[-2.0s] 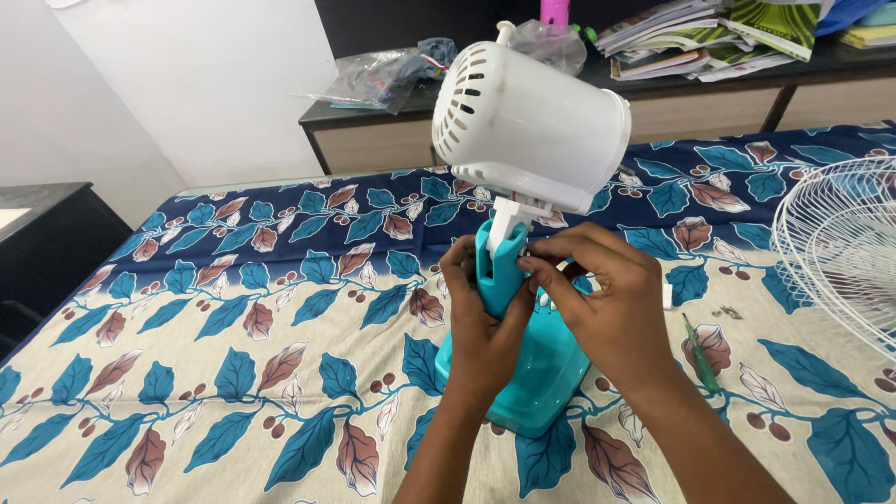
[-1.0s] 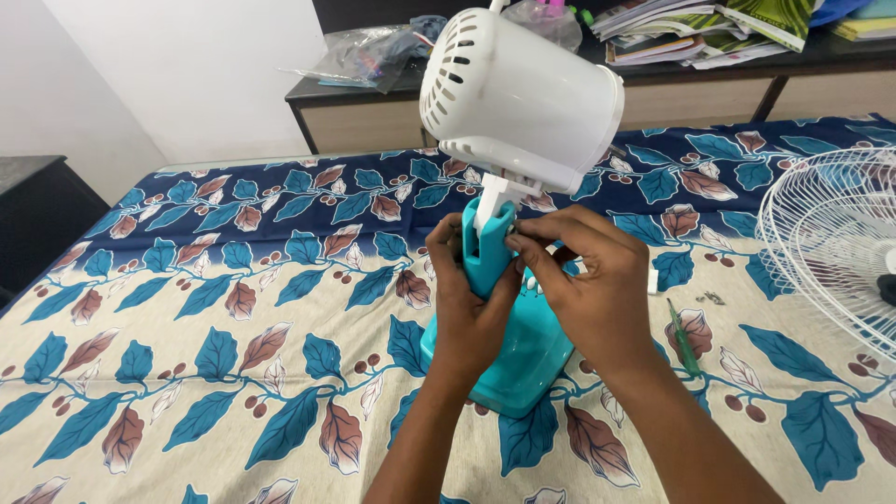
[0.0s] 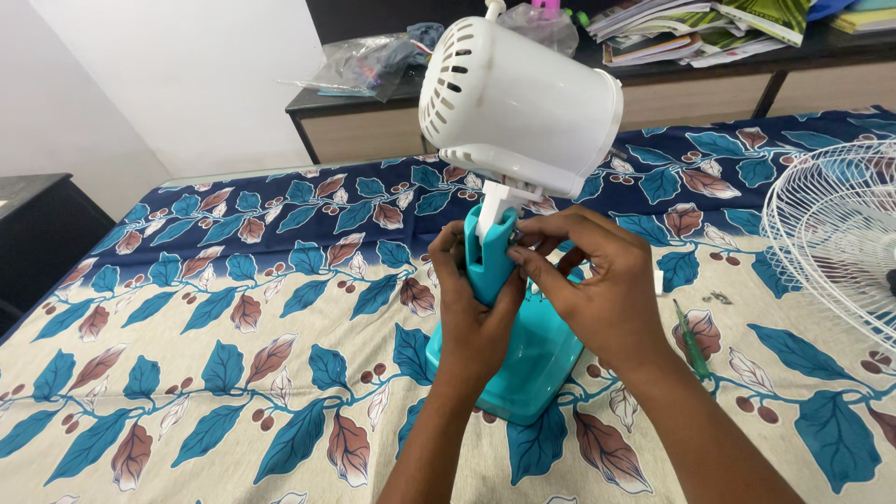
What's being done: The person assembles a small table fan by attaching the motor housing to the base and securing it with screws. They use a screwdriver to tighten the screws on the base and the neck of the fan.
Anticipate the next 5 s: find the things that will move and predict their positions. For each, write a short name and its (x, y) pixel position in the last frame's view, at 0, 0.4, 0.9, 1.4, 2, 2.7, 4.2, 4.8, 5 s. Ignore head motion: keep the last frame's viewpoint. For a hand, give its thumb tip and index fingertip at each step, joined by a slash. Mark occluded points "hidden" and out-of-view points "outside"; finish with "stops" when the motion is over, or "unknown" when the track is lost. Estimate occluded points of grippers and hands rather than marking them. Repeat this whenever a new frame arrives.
teal table fan with white motor housing: (491, 241) (490, 241) (489, 240) (490, 239) (491, 240) (489, 242) (478, 243) (473, 249) (484, 248)
small metal nut: (515, 237) (513, 237) (512, 235) (515, 235) (516, 233) (512, 238) (493, 238) (488, 248) (501, 244)
right hand: (516, 254)/(516, 229) (517, 250)/(519, 232) (515, 250)/(518, 232) (516, 251)/(519, 235) (515, 250)/(518, 236) (518, 250)/(518, 231) (502, 258)/(505, 235) (492, 257)/(504, 245) (500, 257)/(507, 242)

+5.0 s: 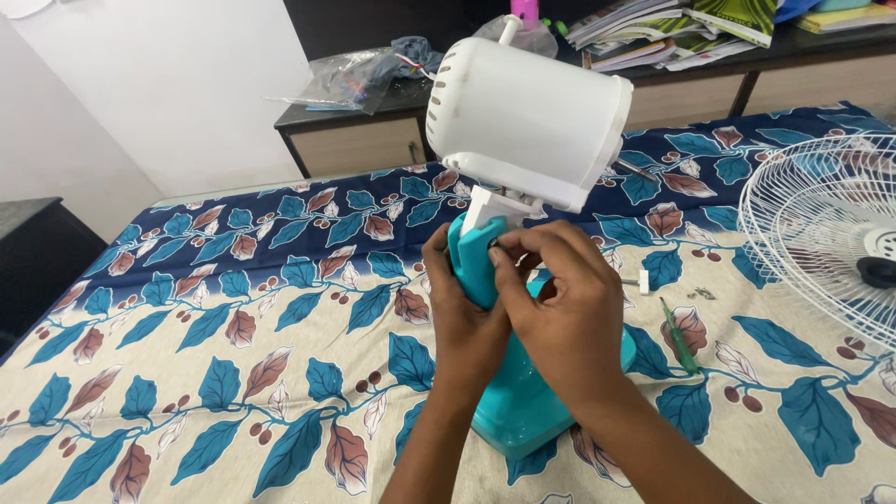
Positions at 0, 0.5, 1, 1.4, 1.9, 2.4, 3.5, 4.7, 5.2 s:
teal table fan with white motor housing: (479, 252) (481, 252) (489, 253) (487, 253) (485, 255) (457, 256) (480, 214) (483, 220) (488, 221)
green screwdriver: (678, 339) (678, 339) (678, 339) (678, 339) (675, 339) (674, 339) (668, 331) (683, 324) (554, 255)
left hand: (517, 269)/(463, 225) (523, 268)/(469, 227) (529, 272)/(471, 226) (525, 271)/(469, 227) (524, 267)/(464, 231) (497, 265)/(430, 251) (536, 232)/(505, 216) (543, 206)/(480, 202) (523, 261)/(488, 242)
right hand: (494, 259)/(500, 245) (497, 262)/(505, 247) (523, 266)/(518, 243) (507, 260)/(510, 241) (658, 289)/(658, 276) (671, 346)/(676, 322) (677, 343)/(667, 321) (675, 332)/(675, 321) (553, 269)/(555, 247)

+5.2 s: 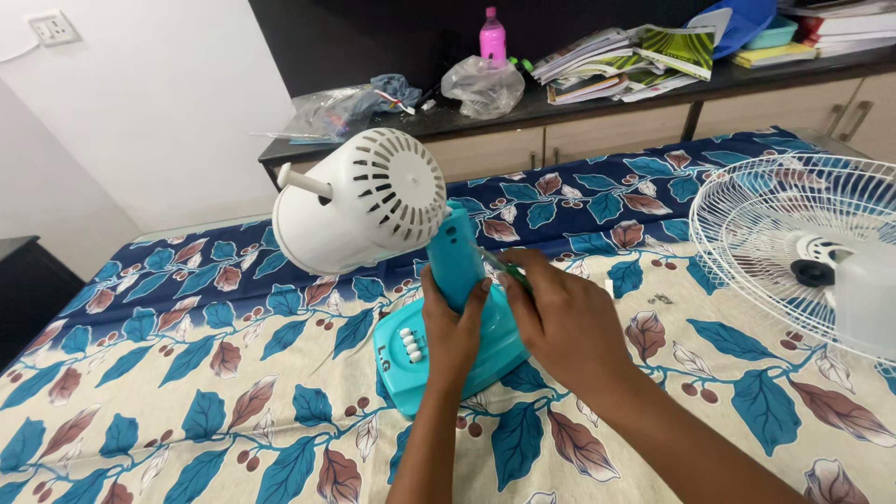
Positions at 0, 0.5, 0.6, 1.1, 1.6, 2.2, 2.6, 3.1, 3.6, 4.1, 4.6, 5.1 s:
green screwdriver: (505, 270) (478, 256) (477, 256) (469, 251) (466, 249) (462, 248) (463, 247) (456, 253) (462, 242) (454, 251) (462, 242) (456, 252)
right hand: (507, 283)/(508, 264) (483, 270)/(486, 253) (481, 269)/(485, 251) (477, 270)/(482, 252) (473, 261)/(465, 261) (465, 255)/(455, 276) (476, 268)/(481, 253) (462, 262)/(450, 277) (487, 267)/(493, 258) (458, 260)/(453, 279) (475, 267)/(481, 254) (463, 261)/(444, 281)

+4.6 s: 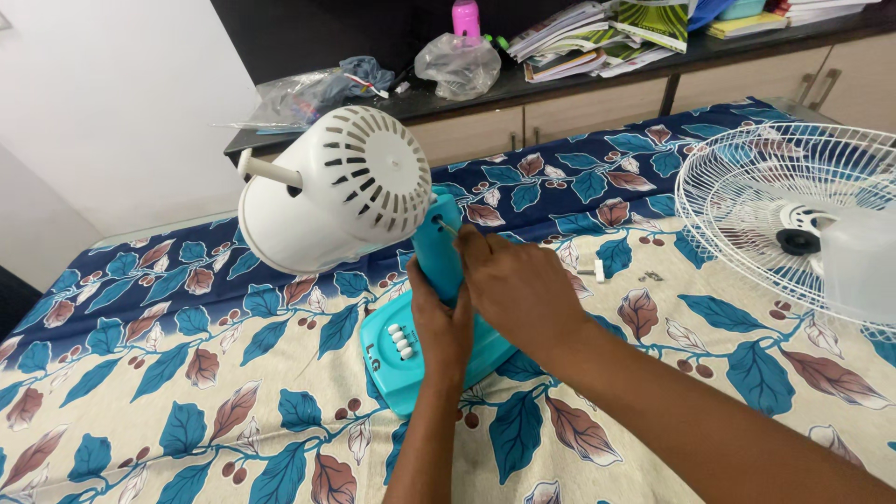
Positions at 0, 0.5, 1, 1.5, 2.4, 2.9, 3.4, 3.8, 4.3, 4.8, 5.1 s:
green screwdriver: (452, 231) (447, 241) (452, 234) (447, 241) (449, 238) (450, 238) (449, 238) (448, 235) (459, 236) (586, 301) (612, 303)
left hand: (466, 279)/(429, 252) (471, 280)/(425, 253) (468, 276)/(431, 253) (470, 279)/(429, 255) (466, 277)/(430, 254) (470, 281)/(428, 253) (474, 280)/(430, 254) (472, 271)/(433, 251) (481, 277)/(434, 249) stops
right hand: (466, 257)/(471, 243) (453, 250)/(434, 272) (468, 257)/(473, 241) (459, 246)/(443, 271) (455, 253)/(466, 261) (463, 243)/(451, 265) (480, 264)/(470, 234) (457, 249)/(463, 253) (464, 240)/(455, 267) (583, 303)/(582, 316) (599, 307)/(597, 322)

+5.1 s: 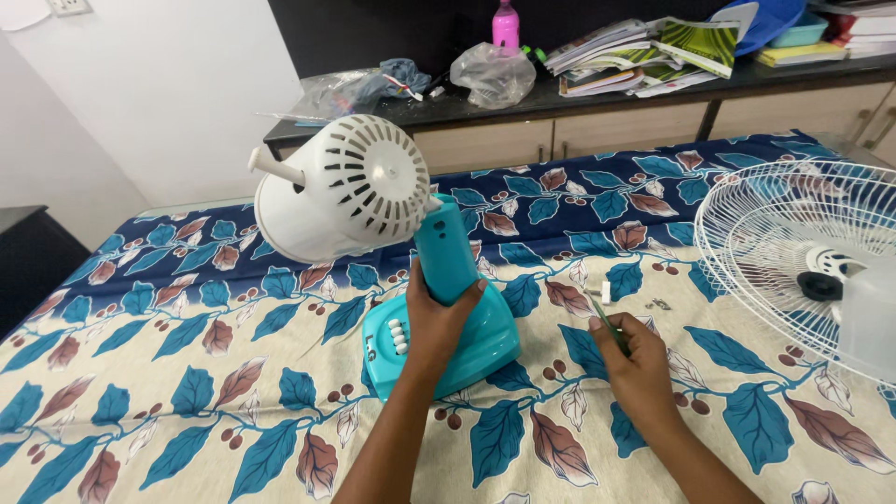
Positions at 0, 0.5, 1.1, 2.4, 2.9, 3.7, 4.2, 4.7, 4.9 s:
green screwdriver: (608, 323) (603, 326) (606, 330) (602, 328) (605, 328) (606, 332) (605, 334) (503, 278) (483, 257)
left hand: (482, 284)/(448, 254) (487, 245)/(407, 239) (476, 249)/(409, 230) (442, 330)/(486, 254) (462, 305)/(454, 240) (475, 264)/(425, 230) stops
right hand: (593, 325)/(590, 340) (586, 329)/(587, 341) (586, 328)/(589, 342) (584, 327)/(585, 343) (587, 328)/(587, 341) (585, 332)/(587, 331) (587, 334)/(588, 326) (510, 297)/(503, 269) (500, 282)/(489, 251)

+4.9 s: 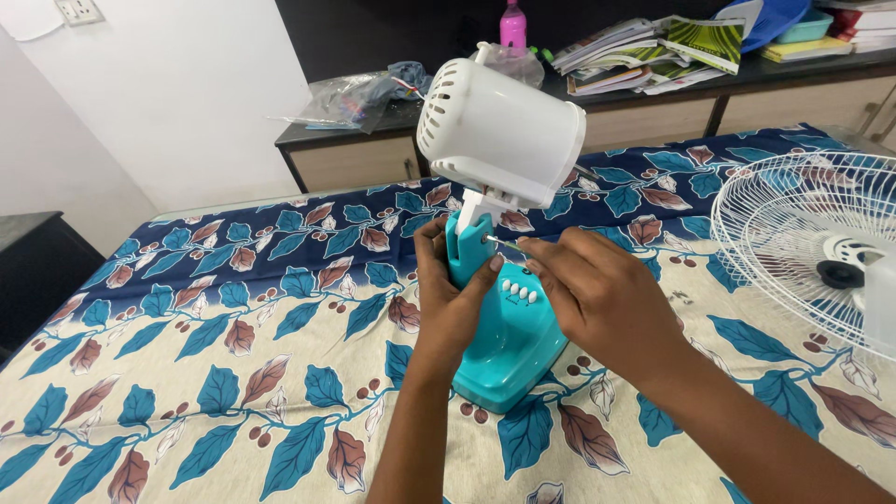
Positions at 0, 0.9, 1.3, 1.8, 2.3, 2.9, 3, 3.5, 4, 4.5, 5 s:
green screwdriver: (518, 248) (511, 243) (513, 239) (524, 240) (527, 248) (525, 246) (523, 247) (520, 242) (520, 243) (519, 249) (522, 271)
left hand: (501, 259)/(455, 221) (504, 261)/(461, 221) (504, 260)/(464, 222) (491, 248)/(465, 224) (490, 248)/(467, 224) (490, 248)/(466, 225) (489, 248)/(465, 224) stops
right hand: (536, 272)/(524, 242) (543, 272)/(527, 238) (550, 270)/(527, 227) (562, 275)/(525, 227) (538, 267)/(529, 241) (540, 263)/(532, 246) (538, 264)/(531, 248) (520, 247)/(532, 265) (523, 248)/(527, 268) (527, 242)/(519, 276) (531, 258)/(514, 286)

